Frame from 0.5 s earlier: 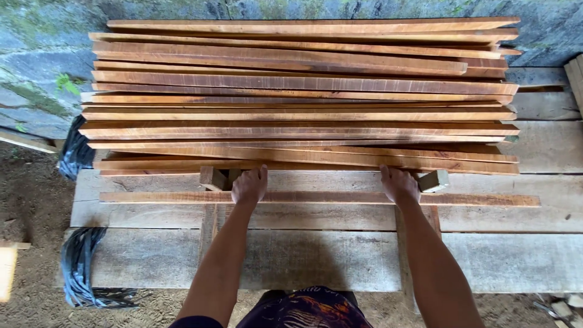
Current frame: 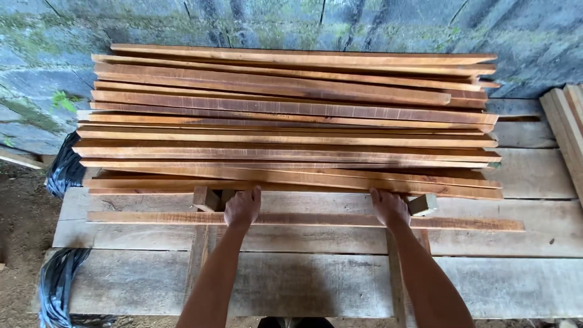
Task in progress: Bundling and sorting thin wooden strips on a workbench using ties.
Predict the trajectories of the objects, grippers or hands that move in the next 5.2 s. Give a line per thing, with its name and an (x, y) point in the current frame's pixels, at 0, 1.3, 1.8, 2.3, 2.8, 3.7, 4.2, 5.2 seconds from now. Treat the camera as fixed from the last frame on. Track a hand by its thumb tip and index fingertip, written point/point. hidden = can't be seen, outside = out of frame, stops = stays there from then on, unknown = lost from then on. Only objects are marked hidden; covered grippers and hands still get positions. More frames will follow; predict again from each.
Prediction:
long golden-brown wooden strip: (288, 137) (288, 137) (288, 137) (288, 137) (288, 137) (288, 137) (288, 137) (290, 123)
left hand: (259, 189)/(254, 205) (267, 193)/(259, 202) (261, 186)/(256, 199) (264, 192)/(256, 201) (276, 225)/(266, 210) (267, 183)/(261, 201) (254, 176)/(253, 193) (256, 143)/(239, 127)
right hand: (370, 191)/(377, 204) (357, 200)/(364, 208) (357, 196)/(371, 213) (358, 200)/(372, 216) (356, 225)/(362, 211) (351, 208)/(359, 208) (355, 187)/(360, 198) (345, 140)/(353, 126)

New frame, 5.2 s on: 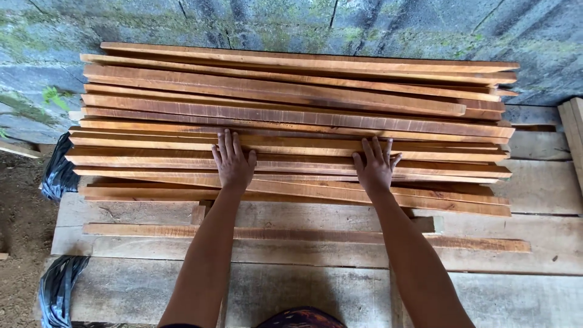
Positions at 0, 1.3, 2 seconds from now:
long golden-brown wooden strip: (291, 145) (284, 238) (301, 277)
left hand: (253, 153)/(235, 134) (233, 210)/(227, 199) (242, 256)/(234, 235)
right hand: (353, 154)/(363, 139) (379, 220)/(387, 205) (380, 248)/(389, 245)

